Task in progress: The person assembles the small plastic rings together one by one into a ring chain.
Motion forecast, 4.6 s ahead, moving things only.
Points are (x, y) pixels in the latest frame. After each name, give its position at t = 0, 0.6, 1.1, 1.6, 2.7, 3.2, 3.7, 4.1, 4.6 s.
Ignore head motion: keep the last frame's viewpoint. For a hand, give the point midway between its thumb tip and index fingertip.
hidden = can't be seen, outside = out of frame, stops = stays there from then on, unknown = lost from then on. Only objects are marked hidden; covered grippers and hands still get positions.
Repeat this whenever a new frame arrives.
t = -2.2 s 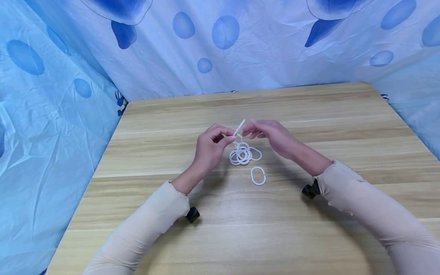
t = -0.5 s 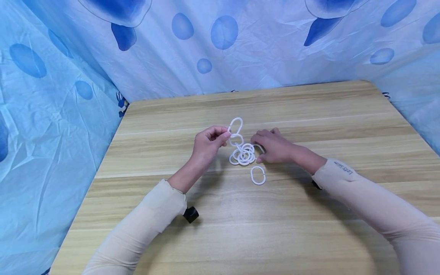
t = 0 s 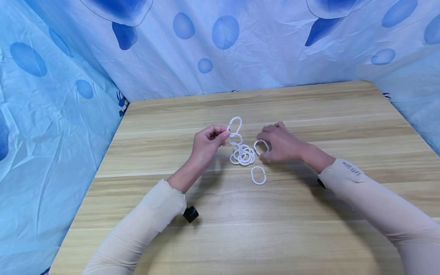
white plastic C-shaped ring: (261, 148) (259, 134) (256, 126) (249, 128) (246, 133) (245, 136) (242, 138) (229, 130) (233, 124)
left hand: (225, 132) (228, 134) (233, 137) (235, 138) (237, 140) (231, 133) (232, 135) (224, 130) (224, 131)
right hand: (255, 149) (254, 134) (251, 127) (244, 129) (241, 133) (239, 137) (239, 137) (253, 135) (258, 164)

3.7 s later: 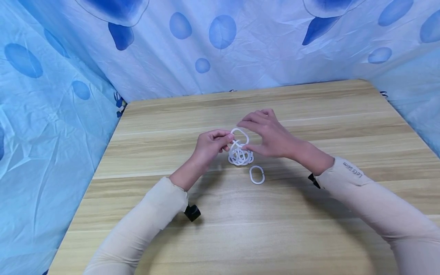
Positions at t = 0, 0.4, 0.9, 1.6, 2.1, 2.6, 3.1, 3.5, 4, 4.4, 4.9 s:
white plastic C-shaped ring: (239, 137) (226, 130) (230, 124) (222, 135) (230, 124) (232, 123) (232, 124) (233, 124) (235, 123) stops
white plastic C-shaped ring: (257, 175) (257, 175) (257, 175) (257, 175) (257, 175) (257, 175) (252, 168) (253, 140) (253, 127) (250, 120) (247, 120)
left hand: (229, 135) (222, 130) (221, 131) (220, 132) (225, 132) (225, 131) (225, 132) (226, 132) (228, 132) (233, 133) (232, 133)
right hand: (237, 137) (251, 135) (256, 164) (254, 178) (254, 179) (253, 178) (248, 169) (249, 142) (250, 126) (248, 119) (246, 118)

